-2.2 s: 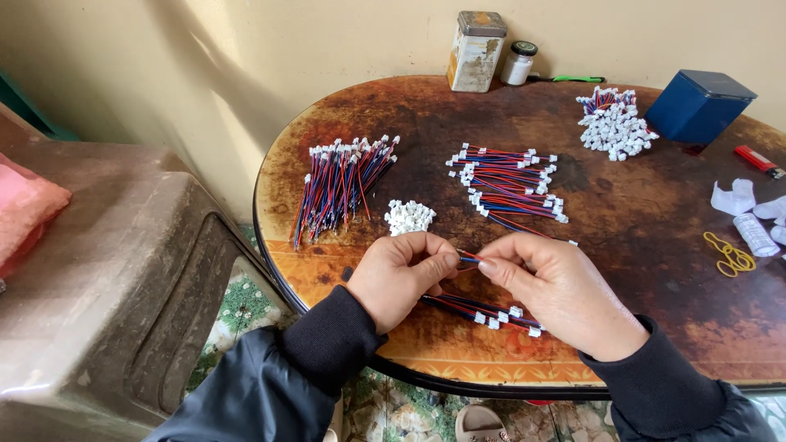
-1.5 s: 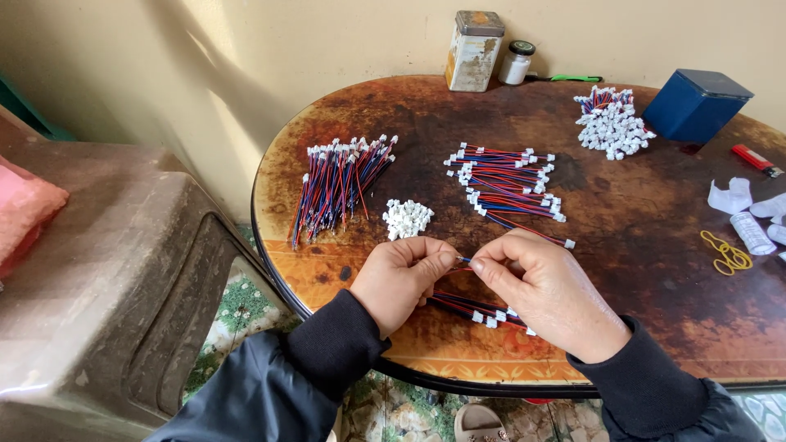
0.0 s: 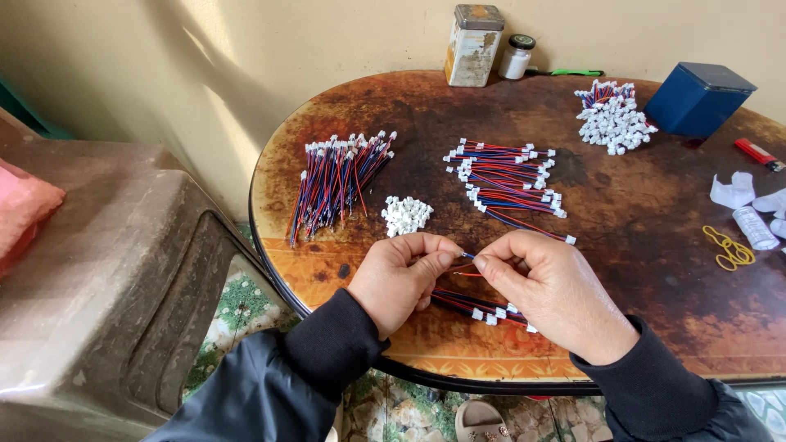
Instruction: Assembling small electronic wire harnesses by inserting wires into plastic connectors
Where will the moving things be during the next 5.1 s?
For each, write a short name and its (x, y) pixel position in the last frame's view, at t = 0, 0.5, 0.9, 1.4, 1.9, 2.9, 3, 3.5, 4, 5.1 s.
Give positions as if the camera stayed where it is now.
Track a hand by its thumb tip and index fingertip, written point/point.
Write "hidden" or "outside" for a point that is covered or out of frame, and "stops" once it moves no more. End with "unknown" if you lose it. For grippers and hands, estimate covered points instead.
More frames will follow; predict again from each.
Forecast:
red and blue wire harness: (469, 259) (467, 260) (469, 261) (462, 264) (465, 263) (483, 268) (480, 266) stops
small white plastic connector: hidden hidden hidden hidden hidden (458, 251) (457, 255) (462, 264) (464, 265) (469, 264)
left hand: (450, 253)/(456, 257) (456, 254)/(452, 265) (458, 255)/(455, 265) (450, 258)/(443, 273) (434, 196)/(433, 188) (451, 253)/(461, 240) (451, 257)/(461, 247) (455, 265)/(463, 255) (457, 261)/(465, 258) (465, 268)/(466, 271)
right hand: (480, 262)/(483, 277) (479, 267)/(481, 279) (480, 264)/(482, 281) (472, 268)/(472, 280) (473, 264)/(471, 269) (495, 273)/(494, 288) (490, 271)/(491, 287) (484, 271)/(485, 287) (486, 276)/(488, 291) (488, 270)/(491, 289)

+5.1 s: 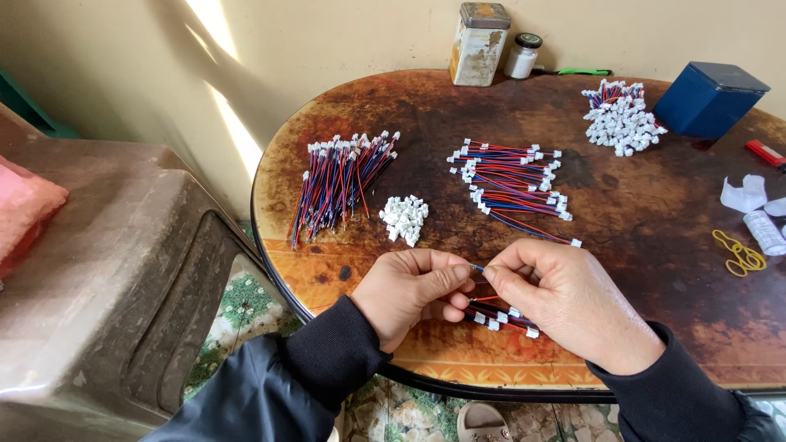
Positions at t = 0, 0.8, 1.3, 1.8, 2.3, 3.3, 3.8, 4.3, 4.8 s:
left hand: (467, 272)/(469, 275) (465, 268)/(463, 271) (459, 269)/(464, 268) (451, 264)/(459, 253) (453, 266)/(460, 255) (455, 268)/(458, 259) (455, 268)/(458, 264) (457, 271)/(463, 270) (458, 270)/(462, 269)
right hand: (491, 275)/(493, 294) (487, 274)/(487, 287) (489, 272)/(487, 288) (488, 273)/(485, 287) (486, 272)/(484, 290) (483, 275)/(481, 291) (475, 280)/(472, 293) stops

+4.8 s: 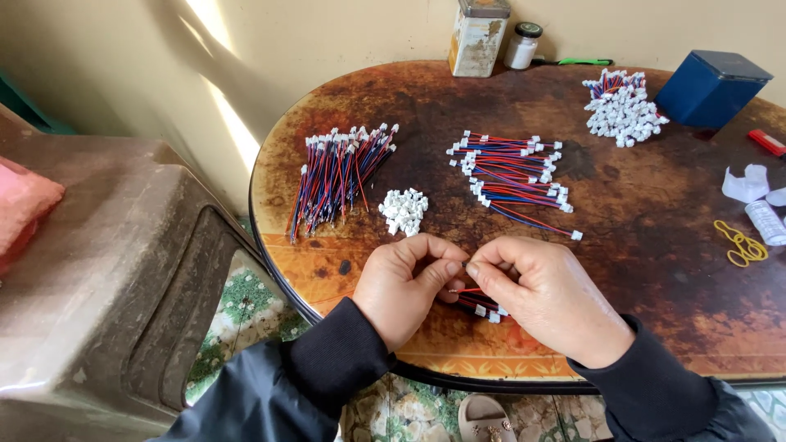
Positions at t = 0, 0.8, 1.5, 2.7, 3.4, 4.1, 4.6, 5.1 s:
red and blue wire harness: (469, 266) (474, 259) (472, 260) (519, 222) stops
small white plastic connector: (461, 262) (455, 258) (457, 260) (474, 211) stops
red and blue wire harness: hidden hidden hidden (472, 270) (480, 274) (485, 256) (482, 264) (475, 264)
left hand: (458, 264)/(463, 262) (449, 259)/(453, 252) (451, 260)/(457, 254) (460, 281)/(457, 260) (476, 281)/(482, 271) (438, 268)/(442, 274) (476, 267)/(481, 275) (472, 270)/(468, 286)
right hand: (474, 270)/(475, 286) (490, 267)/(493, 272) (486, 265)/(486, 277) (492, 276)/(490, 272) (489, 285)/(482, 274) (534, 242)/(530, 253) (488, 266)/(484, 268) (480, 269)/(477, 276)

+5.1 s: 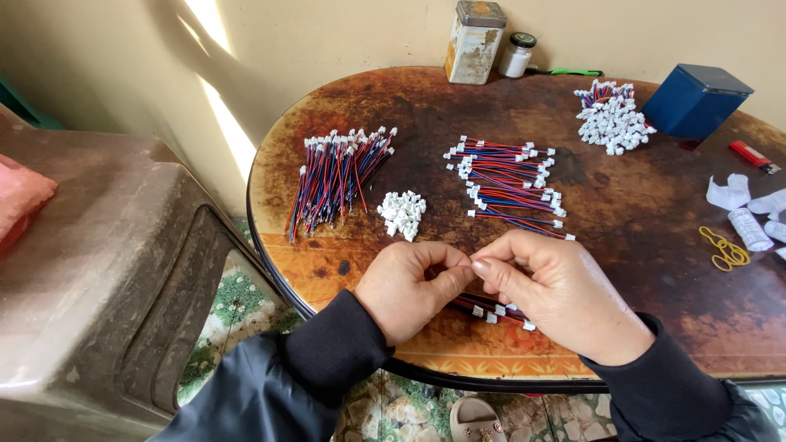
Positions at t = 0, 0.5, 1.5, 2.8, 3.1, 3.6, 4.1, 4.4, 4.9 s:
red and blue wire harness: (473, 264) (471, 249) (463, 259) (472, 253) (471, 250) (466, 256) (461, 247) (463, 246) (465, 252)
left hand: (470, 269)/(466, 285) (423, 253)/(420, 263) (450, 265)/(445, 267) (462, 257)/(462, 254) (456, 255)/(459, 252) (451, 252)/(454, 252) stops
right hand: (478, 268)/(474, 275) (522, 245)/(516, 230) (477, 266)/(478, 276) (485, 260)/(488, 282) (484, 262)/(482, 272) (479, 267)/(478, 279) (475, 261)/(469, 268) (475, 256)/(467, 257) (477, 262)/(459, 255)

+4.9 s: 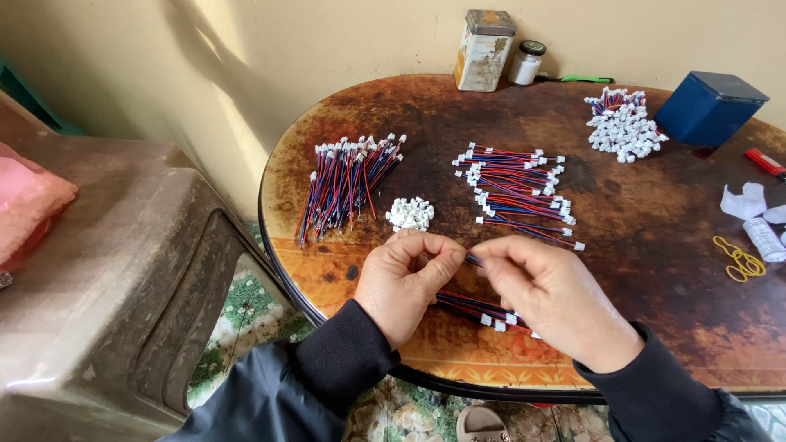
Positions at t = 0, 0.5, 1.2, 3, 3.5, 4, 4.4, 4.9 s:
red and blue wire harness: (473, 259) (469, 261) (470, 256) (471, 278) (484, 278) (498, 279) (508, 280) (483, 275)
small white plastic connector: hidden hidden hidden hidden hidden hidden (494, 274) (470, 269)
left hand: (458, 255)/(457, 256) (458, 255)/(457, 264) (455, 252)/(460, 258) (423, 250)/(417, 246) (576, 342)/(568, 340) outside/(781, 399) (487, 271)/(492, 265) (461, 270)/(468, 262)
right hand: (485, 269)/(467, 261) (474, 272)/(467, 270) (478, 269)/(472, 276) (480, 284)/(478, 299) (600, 344)/(583, 332) (603, 332)/(594, 327) (516, 289)/(511, 304) (489, 280)/(486, 298)

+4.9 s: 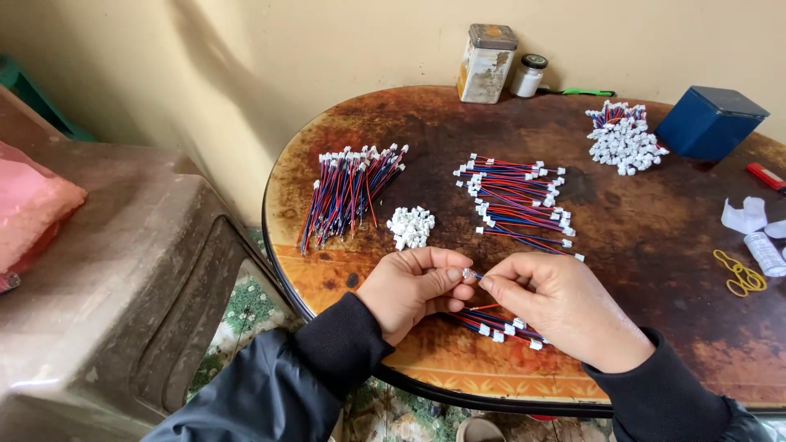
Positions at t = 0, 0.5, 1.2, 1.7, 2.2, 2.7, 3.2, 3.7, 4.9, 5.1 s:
red and blue wire harness: (480, 279) (480, 279) (477, 282) (476, 276) (477, 278) (477, 271) (479, 275) (478, 272) (523, 233) (523, 233)
left hand: (459, 274)/(466, 267) (462, 275)/(468, 269) (467, 277)/(473, 277) (461, 271)/(464, 267) (464, 273)/(470, 271) (451, 265)/(457, 260) (458, 270)/(463, 267) (457, 271)/(464, 266) (469, 310)/(462, 306) (468, 303)/(457, 302)
right hand: (486, 284)/(483, 302) (491, 289)/(491, 306) (489, 286)/(490, 302) (487, 282)/(486, 296) (486, 282)/(485, 294) (481, 282)/(481, 287) (490, 280)/(499, 292) (492, 277)/(498, 290) (507, 312)/(503, 307) (490, 334)/(488, 310)

